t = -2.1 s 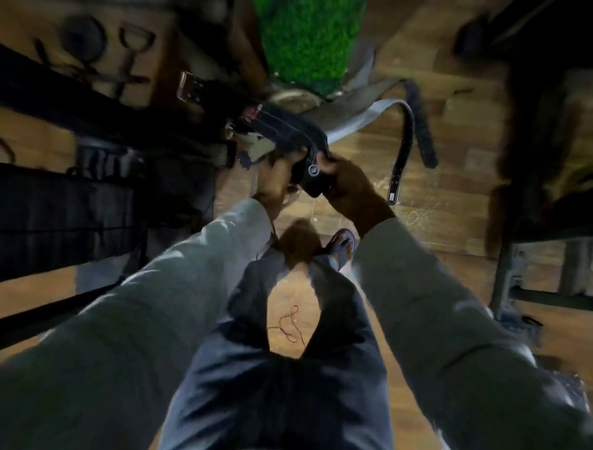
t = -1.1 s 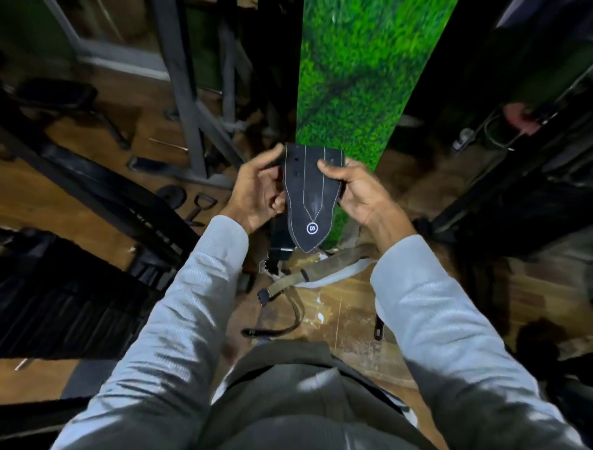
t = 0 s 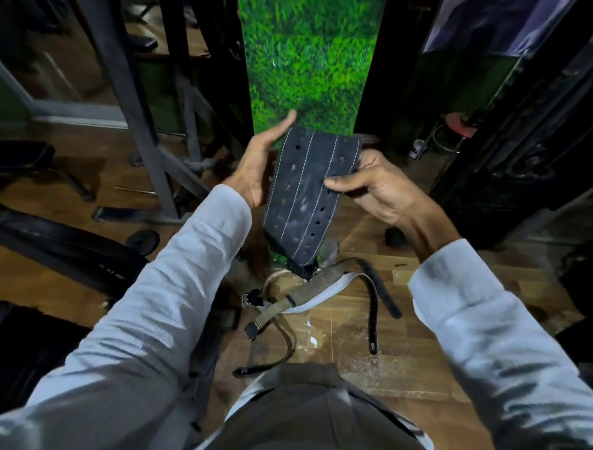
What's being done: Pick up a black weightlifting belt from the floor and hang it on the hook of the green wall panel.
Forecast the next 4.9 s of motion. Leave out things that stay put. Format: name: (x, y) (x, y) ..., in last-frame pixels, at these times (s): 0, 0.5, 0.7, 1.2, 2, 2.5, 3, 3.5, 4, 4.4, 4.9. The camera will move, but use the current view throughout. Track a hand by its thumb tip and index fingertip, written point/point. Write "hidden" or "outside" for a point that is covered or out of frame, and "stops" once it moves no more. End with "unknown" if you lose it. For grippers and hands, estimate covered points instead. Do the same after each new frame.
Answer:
wide black USI weightlifting belt: (310, 186) (319, 175) (312, 170) (331, 164) (307, 159) (310, 184) (336, 198) (322, 175) (314, 168) (299, 183) (288, 171)
left hand: (301, 114)/(322, 147) (293, 175)/(311, 155) (297, 149)/(299, 149) (302, 128)/(311, 118) (311, 115)/(319, 94) (294, 86)/(313, 125) (327, 139)/(325, 127) (299, 31)/(318, 62) (303, 67)/(312, 78) (299, 73)/(308, 86) (278, 40)/(298, 59)
right hand: (324, 190)/(314, 173) (331, 106)/(308, 129) (319, 138)/(313, 126) (365, 77)/(312, 114) (358, 109)/(317, 123) (323, 159)/(313, 134) (370, 105)/(347, 117) (332, 127)/(325, 126) (355, 40)/(346, 48) (308, 13)/(334, 35) outside

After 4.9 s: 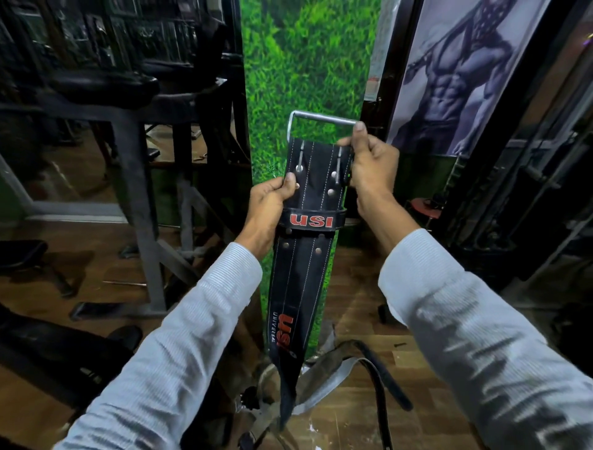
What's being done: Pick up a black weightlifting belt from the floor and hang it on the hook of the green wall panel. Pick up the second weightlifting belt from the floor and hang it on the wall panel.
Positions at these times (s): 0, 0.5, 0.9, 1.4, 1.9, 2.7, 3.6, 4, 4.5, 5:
wide black USI weightlifting belt: (302, 264) (324, 211) (363, 163) (389, 129) (381, 130) (386, 152) (373, 248) (349, 301) hidden hidden
left hand: (292, 173)/(307, 184) (308, 61)/(326, 71) outside/(384, 7) outside outside/(414, 16) (380, 113)/(394, 123) (365, 305)/(368, 297) (354, 370)/(352, 376) (344, 447)/(338, 443) outside
right hand: (357, 120)/(336, 145) (384, 51)/(364, 72) (429, 6)/(428, 15) outside (437, 8)/(424, 13) (412, 120)/(402, 125) (368, 320)/(371, 317) (351, 374)/(358, 366) (345, 434)/(346, 428) outside

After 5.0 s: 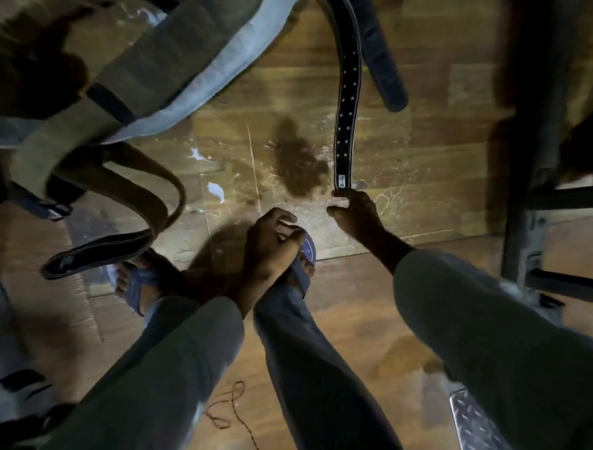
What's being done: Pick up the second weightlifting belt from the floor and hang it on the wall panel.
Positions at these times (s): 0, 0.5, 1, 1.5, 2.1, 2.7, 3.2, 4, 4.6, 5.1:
black Tenstar weightlifting belt: (218, 74) (222, 74) (200, 92) hidden hidden hidden hidden hidden hidden hidden
left hand: (299, 234)/(296, 223) (296, 224)/(288, 219) (266, 148)/(284, 200) unknown
right hand: (328, 211)/(331, 197) (320, 186)/(324, 178) (310, 179)/(324, 175) unknown

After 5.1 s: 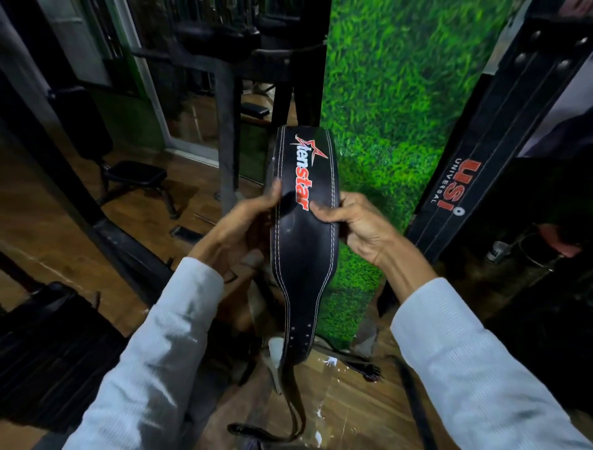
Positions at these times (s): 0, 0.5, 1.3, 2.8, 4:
black Tenstar weightlifting belt: (304, 204) (296, 212) (306, 249) (299, 274) (290, 268)
left hand: (283, 189)/(303, 205) (300, 185)/(299, 175) (315, 193)/(318, 183) (330, 157)/(333, 147) (329, 153)/(333, 145)
right hand: (311, 215)/(305, 204) (324, 156)/(313, 163) (333, 143)/(316, 165) (352, 130)/(360, 83) (350, 98)/(341, 107)

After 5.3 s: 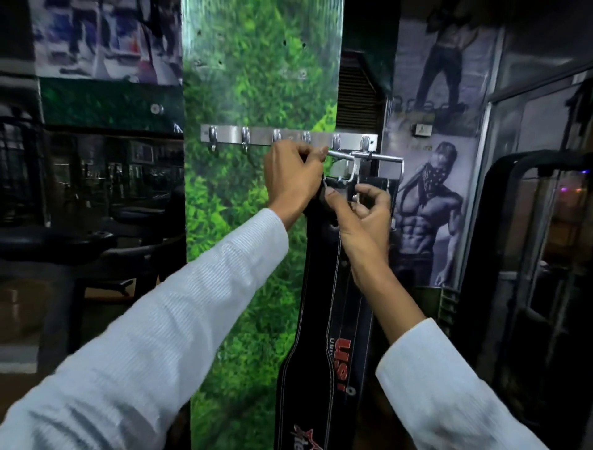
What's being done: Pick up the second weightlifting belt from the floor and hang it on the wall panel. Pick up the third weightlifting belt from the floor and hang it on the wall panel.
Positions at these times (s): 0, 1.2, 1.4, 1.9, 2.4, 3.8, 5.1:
black Tenstar weightlifting belt: (308, 380) (313, 371) (313, 395) (306, 428) (320, 434) hidden hidden
left hand: (323, 143)/(319, 163) (310, 224)/(310, 244) (311, 248)/(312, 271) (300, 336)/(302, 365) outside outside outside
right hand: (326, 190)/(353, 189) (330, 247)/(335, 227) (331, 274)/(336, 249) (325, 389)/(330, 355) outside outside outside

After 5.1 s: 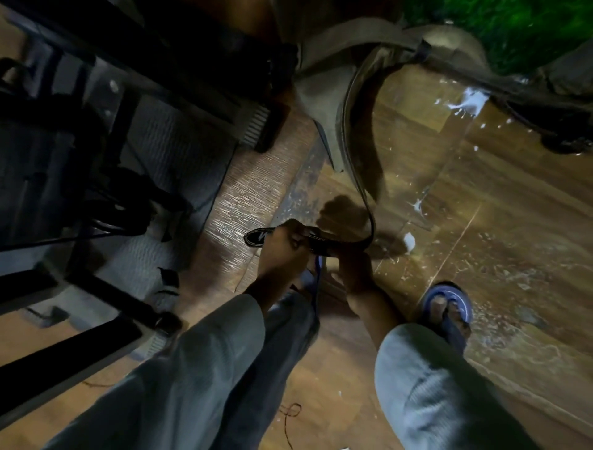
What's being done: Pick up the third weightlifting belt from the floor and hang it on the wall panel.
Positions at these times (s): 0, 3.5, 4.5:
dark belt with tan lining: (491, 84) (524, 197) hidden
curled belt with tan lining: (352, 139) (377, 144) (377, 144)
left hand: (299, 243)/(306, 240) outside unknown
right hand: (332, 252)/(329, 249) outside unknown

